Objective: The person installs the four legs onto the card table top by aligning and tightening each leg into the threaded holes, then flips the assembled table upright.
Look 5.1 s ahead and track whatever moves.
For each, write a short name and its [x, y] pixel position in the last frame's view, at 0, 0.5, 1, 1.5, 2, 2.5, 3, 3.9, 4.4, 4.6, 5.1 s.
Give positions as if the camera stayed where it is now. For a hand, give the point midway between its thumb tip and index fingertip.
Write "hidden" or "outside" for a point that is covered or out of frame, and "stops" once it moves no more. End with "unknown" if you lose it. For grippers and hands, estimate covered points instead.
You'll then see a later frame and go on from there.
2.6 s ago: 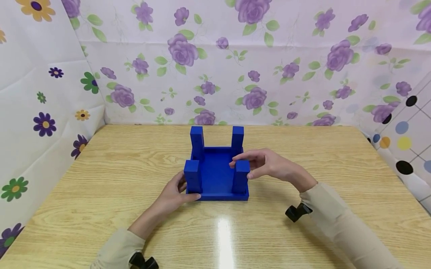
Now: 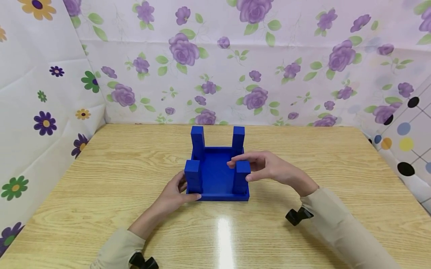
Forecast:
blue table top with legs: hidden [218, 173] [218, 173] [218, 173] [218, 173] [218, 173] [218, 173] [222, 161] [226, 148] stops
blue threaded table leg: [242, 177] [241, 177] [242, 177] [242, 177] [242, 177] [242, 177] [241, 178] [247, 160] [250, 121] [249, 113] [248, 112]
right hand: [235, 168] [234, 169] [237, 168] [237, 168] [237, 170] [242, 177] [235, 183] [239, 169] [246, 143] stops

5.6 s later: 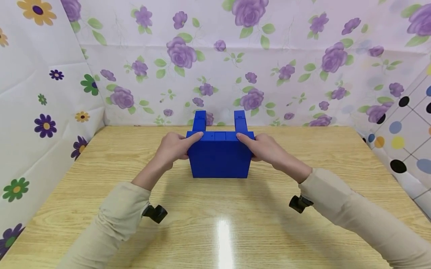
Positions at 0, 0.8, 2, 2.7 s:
blue table top with legs: [220, 155] [220, 155] [220, 155] [220, 140]
left hand: [190, 141] [187, 137] [192, 152] [188, 132]
right hand: [243, 142] [243, 146] [243, 151] [248, 132]

